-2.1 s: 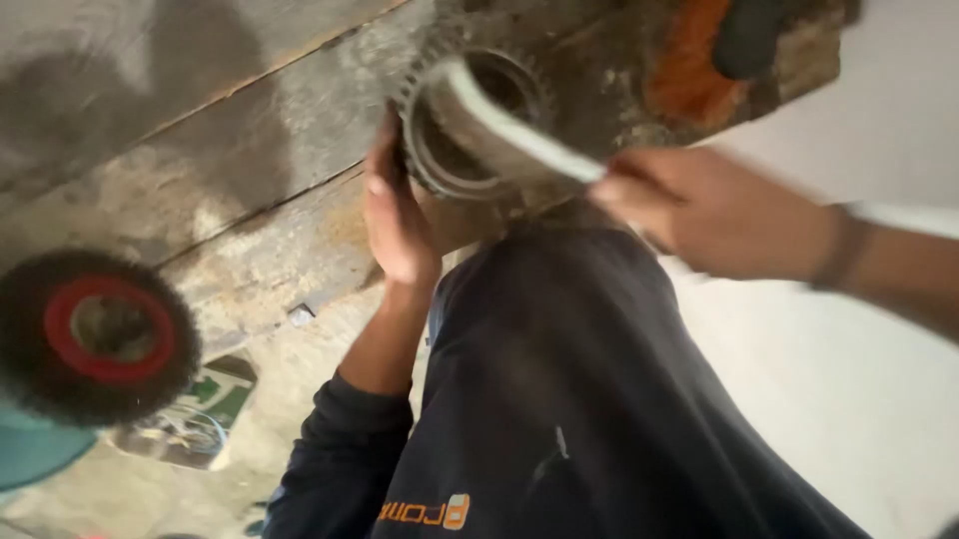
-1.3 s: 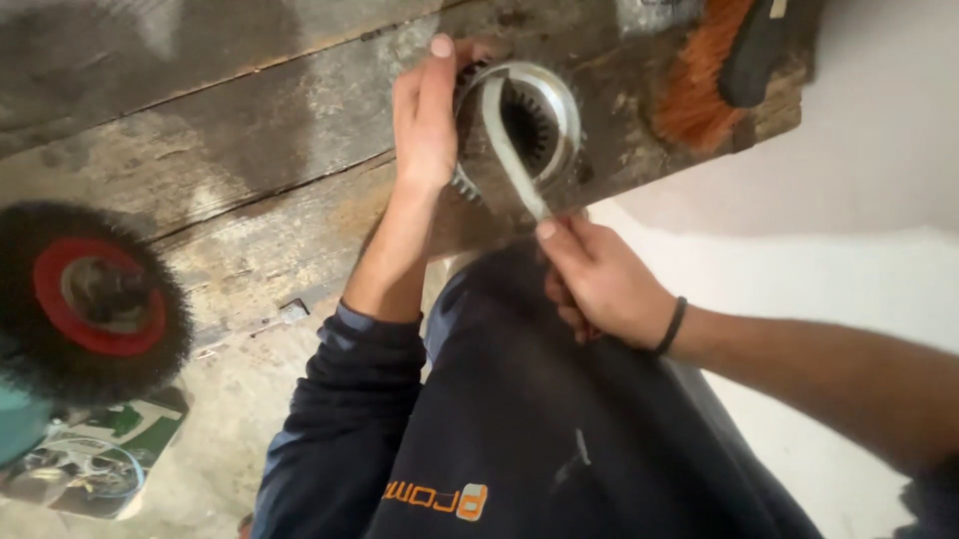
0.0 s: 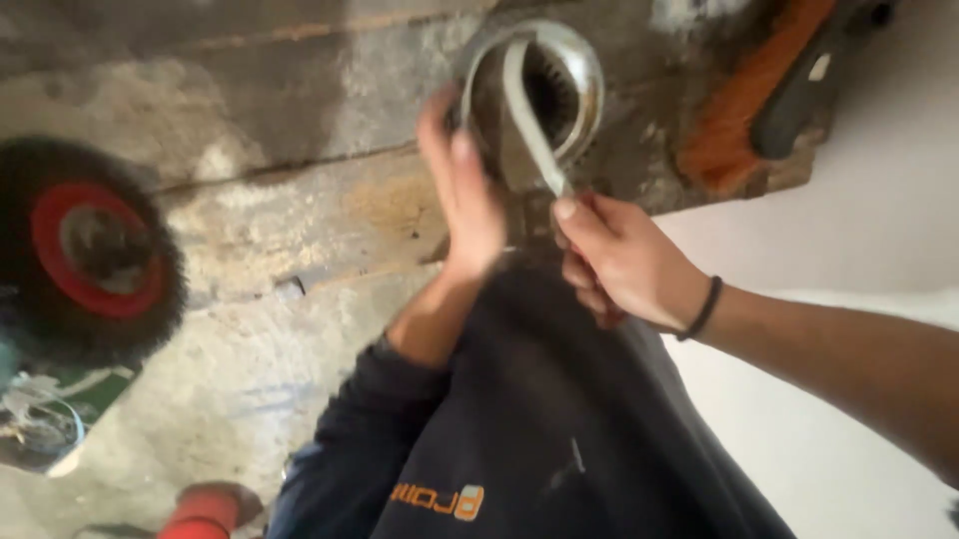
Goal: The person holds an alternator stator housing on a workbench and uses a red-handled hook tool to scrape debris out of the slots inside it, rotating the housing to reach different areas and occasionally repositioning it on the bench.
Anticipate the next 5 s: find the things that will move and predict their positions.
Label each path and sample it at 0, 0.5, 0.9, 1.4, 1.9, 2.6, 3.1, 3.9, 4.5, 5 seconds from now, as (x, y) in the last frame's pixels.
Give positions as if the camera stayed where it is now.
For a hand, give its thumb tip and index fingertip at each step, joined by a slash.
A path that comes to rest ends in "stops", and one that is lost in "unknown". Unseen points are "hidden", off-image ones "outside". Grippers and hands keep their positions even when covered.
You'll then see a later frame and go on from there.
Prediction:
finned metal stator housing: (530, 102) (515, 138) (503, 130) (495, 137) (494, 144) (471, 169) (466, 143) (460, 169) (473, 167) (479, 172)
red-handled curved metal brush tool: (553, 177) (578, 186) (564, 187) (540, 198) (573, 184) (568, 203) (509, 215) (529, 225) (619, 106) (583, 79)
left hand: (456, 132)/(453, 82) (461, 52)/(517, 59) (408, 135)/(433, 95) (405, 109)/(453, 77) (420, 66)/(442, 16) (376, 143)/(382, 75) (418, 206)/(390, 151) (385, 183)/(407, 115) (395, 179)/(404, 103) (382, 179)/(407, 124)
right hand: (562, 201)/(566, 245) (615, 210)/(662, 217) (590, 219)/(597, 252) (561, 229)/(579, 253) (626, 201)/(678, 187) (613, 233)/(664, 202) (526, 247)/(537, 276) (548, 262)/(566, 281) (634, 152)/(647, 132) (521, 236)/(523, 98)

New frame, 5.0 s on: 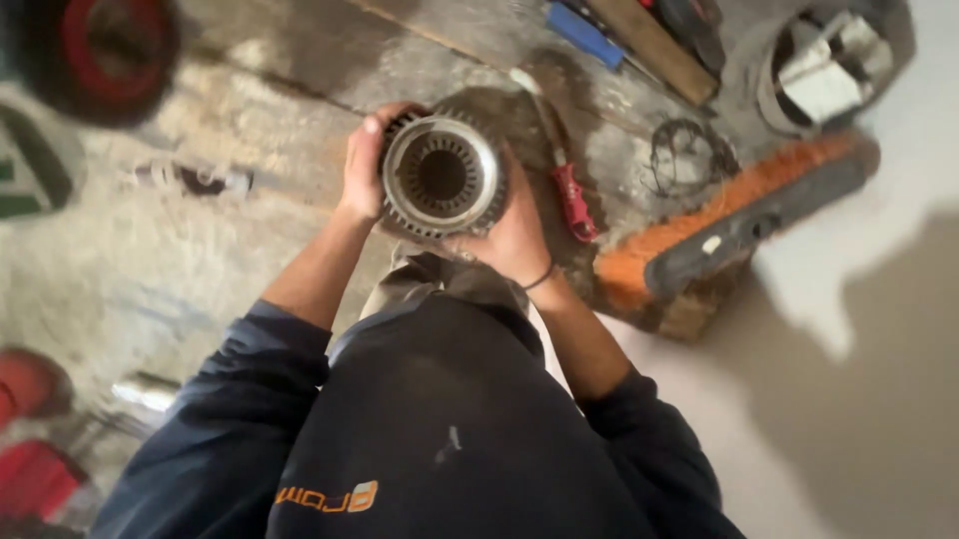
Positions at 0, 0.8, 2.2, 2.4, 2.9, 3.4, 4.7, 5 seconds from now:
finned metal stator housing: (442, 175) (325, 394) (311, 405) (291, 444) outside outside (443, 220) (436, 211)
left hand: (369, 127)/(416, 113) (270, 412)/(278, 385) (224, 412)/(267, 385) (197, 457)/(237, 399) outside/(170, 528) outside (382, 195)/(409, 170) (436, 172)/(479, 158)
right hand: (444, 242)/(503, 146) (338, 349)/(326, 384) (346, 378)/(353, 349) (321, 447)/(331, 373) outside/(310, 517) outside/(330, 489) (476, 272)/(506, 191) (550, 208)/(598, 167)

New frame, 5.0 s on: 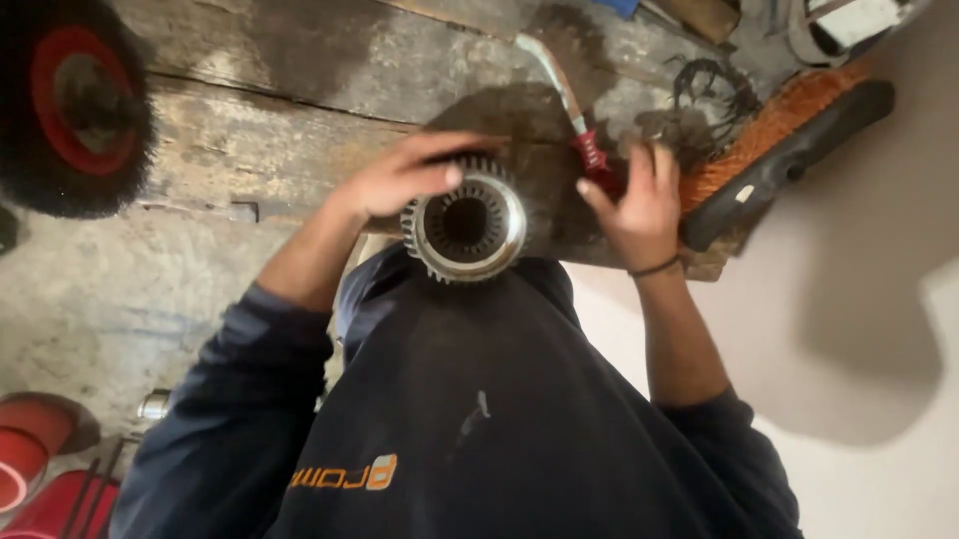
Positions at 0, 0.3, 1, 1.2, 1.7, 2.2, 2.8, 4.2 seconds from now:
finned metal stator housing: (465, 219) (465, 224) (467, 205) (467, 209) (491, 192) (494, 198) (510, 158) (504, 158)
red-handled curved metal brush tool: (578, 124) (586, 136) (538, 262) (511, 279) (549, 245) (549, 252) (561, 235) (539, 215)
left hand: (462, 181)/(495, 150) (461, 161)/(494, 160) (402, 182)/(443, 158) (396, 184)/(439, 174) (438, 193)/(452, 139) (425, 182)/(456, 146) (422, 214)/(439, 179) (432, 126)/(468, 100)
right hand: (574, 186)/(619, 136) (588, 167)/(604, 146) (577, 289)/(541, 264) (544, 308)/(518, 281) (599, 285)/(557, 243) (589, 288)/(557, 249) (603, 281)/(579, 241) (555, 249)/(536, 221)

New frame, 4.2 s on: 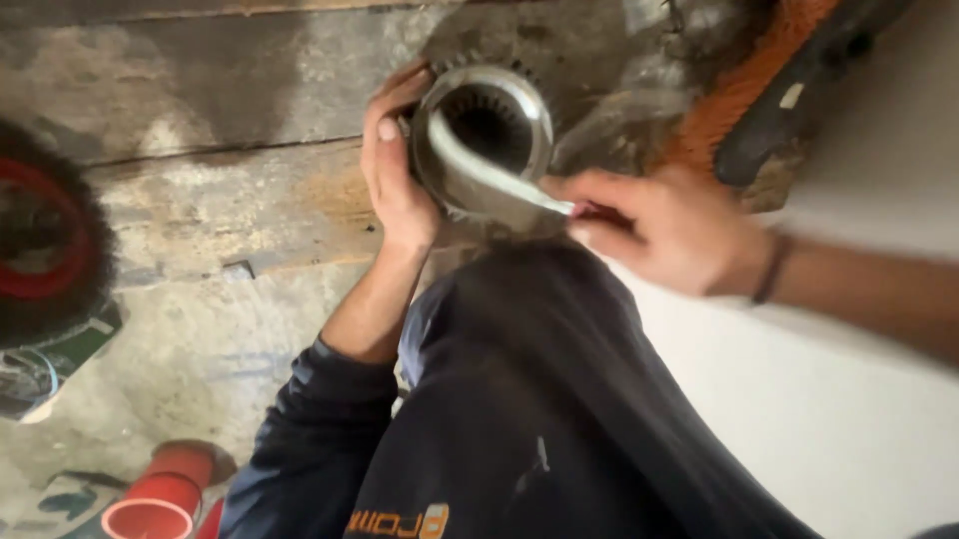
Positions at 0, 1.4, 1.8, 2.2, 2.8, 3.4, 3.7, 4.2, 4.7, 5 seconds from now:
finned metal stator housing: (481, 139) (473, 131) (494, 148) (481, 106) (477, 108) (484, 69) (473, 101) (491, 137) (510, 130) (499, 112)
red-handled curved metal brush tool: (536, 196) (567, 183) (526, 214) (554, 185) (556, 190) (538, 148) (527, 158) (611, 163) (568, 192) (593, 141)
left hand: (385, 126)/(424, 81) (351, 159)/(344, 104) (400, 75)/(453, 62) (394, 78)/(409, 32) (393, 94)/(411, 38) (395, 88)/(400, 28) (385, 92)/(402, 34) (400, 219)/(389, 154) (421, 119)/(458, 78) (410, 113)/(433, 68)
right hand: (564, 233)/(537, 203) (607, 210)/(570, 170) (554, 262)/(533, 226) (599, 226)/(562, 190) (594, 228)/(563, 183) (562, 192)/(536, 155) (553, 180)/(527, 149) (678, 194)/(629, 129) (606, 247)/(582, 204) (656, 162)/(594, 123)

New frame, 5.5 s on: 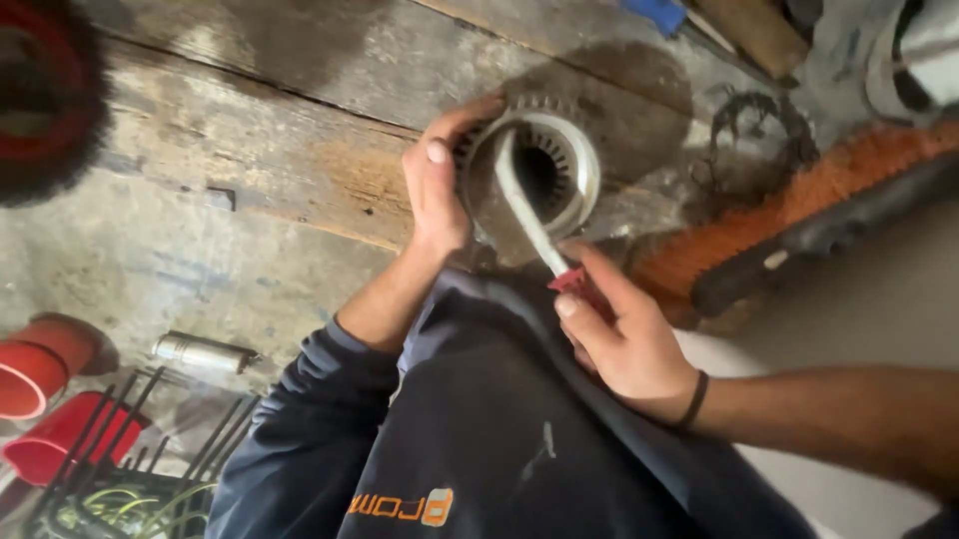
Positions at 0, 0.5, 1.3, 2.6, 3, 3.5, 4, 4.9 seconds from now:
finned metal stator housing: (526, 172) (537, 180) (537, 180) (515, 203) (486, 196) (490, 192) (490, 182) (488, 183)
red-handled curved metal brush tool: (548, 255) (593, 245) (552, 266) (572, 265) (518, 276) (511, 279) (544, 255) (533, 248)
left hand: (430, 142)/(489, 103) (444, 151)/(500, 115) (463, 179)/(491, 130) (460, 157)/(521, 124) (419, 235)/(417, 157) (409, 183)/(464, 129) (415, 134)/(473, 70) (431, 161)/(487, 110)
right hand: (596, 301)/(579, 252) (632, 280)/(604, 229) (553, 311)/(549, 251) (594, 314)/(566, 263) (520, 315)/(515, 261) (513, 320)/(513, 261) (568, 297)/(544, 250) (541, 282)/(527, 227)

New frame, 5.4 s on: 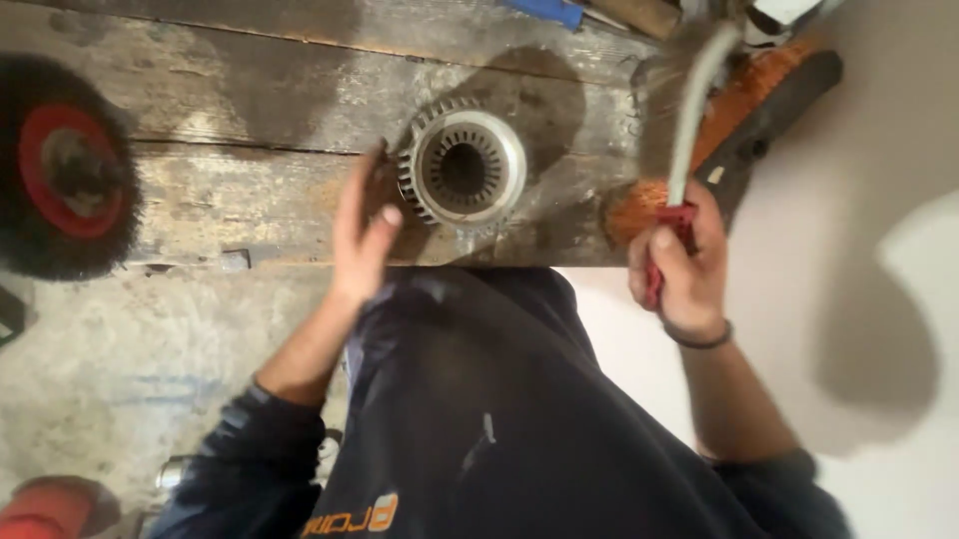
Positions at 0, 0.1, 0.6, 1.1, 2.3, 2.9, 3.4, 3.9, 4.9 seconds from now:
finned metal stator housing: (463, 165) (463, 165) (458, 160) (464, 168) (434, 386) (433, 513) outside outside outside
red-handled curved metal brush tool: (677, 187) (659, 183) (542, 141) (585, 110) stops
left hand: (391, 215)/(372, 147) (384, 173)/(374, 110) (412, 101)/(440, 78) (451, 239)/(387, 141) (458, 489)/(367, 427) outside outside outside outside
right hand: (647, 243)/(647, 191) (631, 226)/(641, 188) (530, 194)/(543, 153) (522, 203)/(558, 108) (491, 385)/(468, 310) (487, 528)/(468, 407) outside/(456, 448) outside outside

